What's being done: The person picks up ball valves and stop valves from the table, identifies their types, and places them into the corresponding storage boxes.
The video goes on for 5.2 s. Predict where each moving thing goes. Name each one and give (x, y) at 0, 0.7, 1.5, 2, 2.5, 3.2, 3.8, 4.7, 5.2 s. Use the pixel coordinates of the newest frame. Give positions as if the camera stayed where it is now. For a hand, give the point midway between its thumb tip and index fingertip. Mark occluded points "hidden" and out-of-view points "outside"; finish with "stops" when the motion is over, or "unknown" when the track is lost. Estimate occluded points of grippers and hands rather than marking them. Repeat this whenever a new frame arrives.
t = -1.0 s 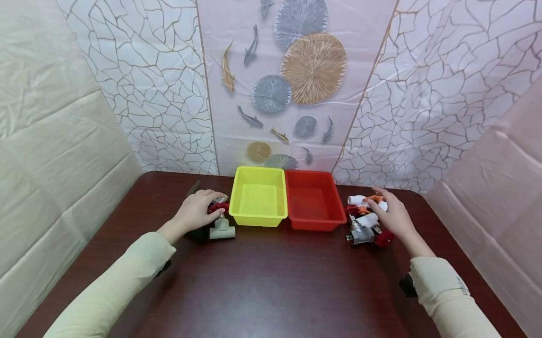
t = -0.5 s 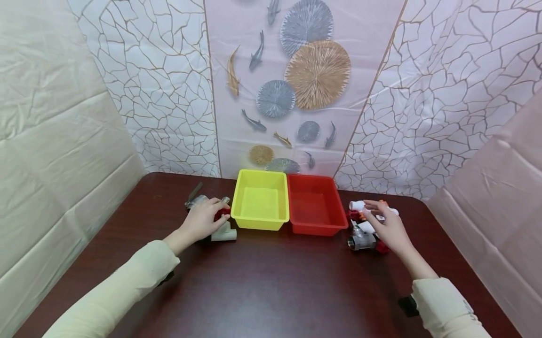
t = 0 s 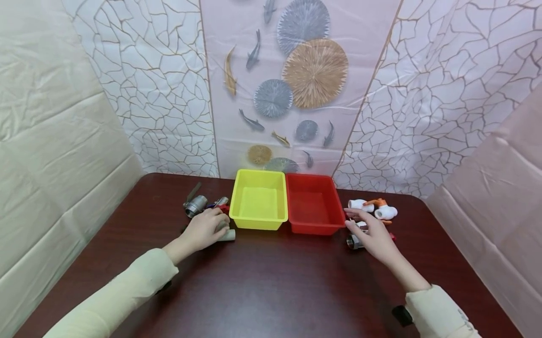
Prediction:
grey plastic stop valve with red handwheel: (225, 232) (223, 227) (222, 228) (223, 233) (221, 233) (210, 230) (210, 228) (216, 225) (220, 219)
left hand: (234, 225) (243, 235) (243, 238) (241, 244) (238, 245) (227, 241) (227, 237) (234, 233) (238, 226)
right hand: (349, 215) (336, 223) (330, 224) (319, 221) (317, 222) (317, 221) (314, 219) (310, 211) (296, 204)

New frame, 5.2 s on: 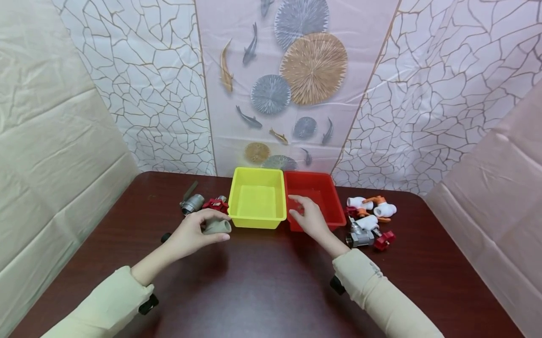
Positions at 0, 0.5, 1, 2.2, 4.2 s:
grey plastic stop valve with red handwheel: (217, 220) (222, 216) (223, 213) (252, 182) hidden
left hand: (236, 226) (239, 223) (241, 219) (268, 187) unknown

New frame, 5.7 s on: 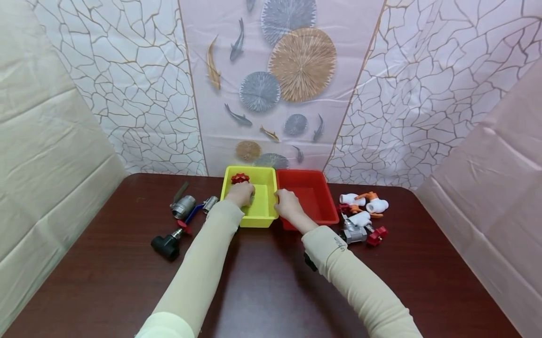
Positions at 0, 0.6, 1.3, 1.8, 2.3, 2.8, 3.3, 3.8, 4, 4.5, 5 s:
left hand: (256, 200) (259, 185) (250, 182) (245, 191) (222, 198) (210, 211) (189, 220) (167, 229) (158, 228) (141, 226) (138, 225)
right hand: (281, 198) (281, 197) (281, 197) (280, 195) (272, 197) (252, 212) (219, 234) (187, 244) (179, 242) (164, 246) (170, 246)

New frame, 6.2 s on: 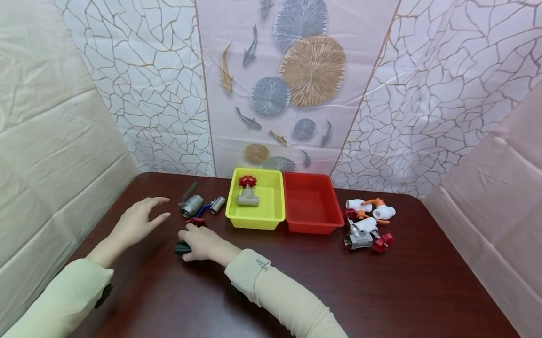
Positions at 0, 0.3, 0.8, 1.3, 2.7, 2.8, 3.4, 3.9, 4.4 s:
black stop valve with red handwheel: (190, 240) (194, 244) (210, 246) (233, 242) (278, 218) (278, 216) (273, 193) (268, 185) (262, 180)
left hand: (177, 205) (185, 200) (202, 196) (223, 189) (235, 191) (235, 191) (237, 197) stops
right hand: (189, 249) (196, 252) (212, 255) (236, 252) (278, 228) (278, 225) (273, 200) (269, 192) (265, 189)

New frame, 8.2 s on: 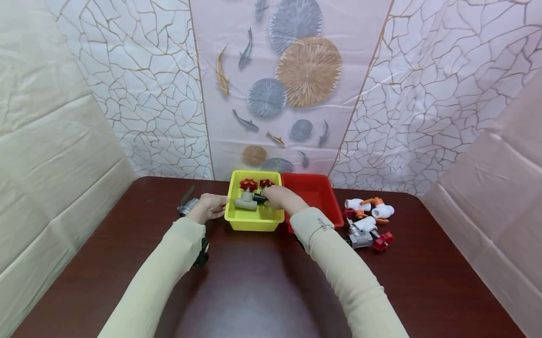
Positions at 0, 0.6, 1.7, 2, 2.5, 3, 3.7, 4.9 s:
left hand: (235, 198) (235, 198) (235, 208) (235, 210) (234, 214) (250, 223) (304, 229) (373, 239)
right hand: (269, 202) (277, 201) (332, 201) (350, 207) (379, 208) (406, 215) (417, 221) (417, 227)

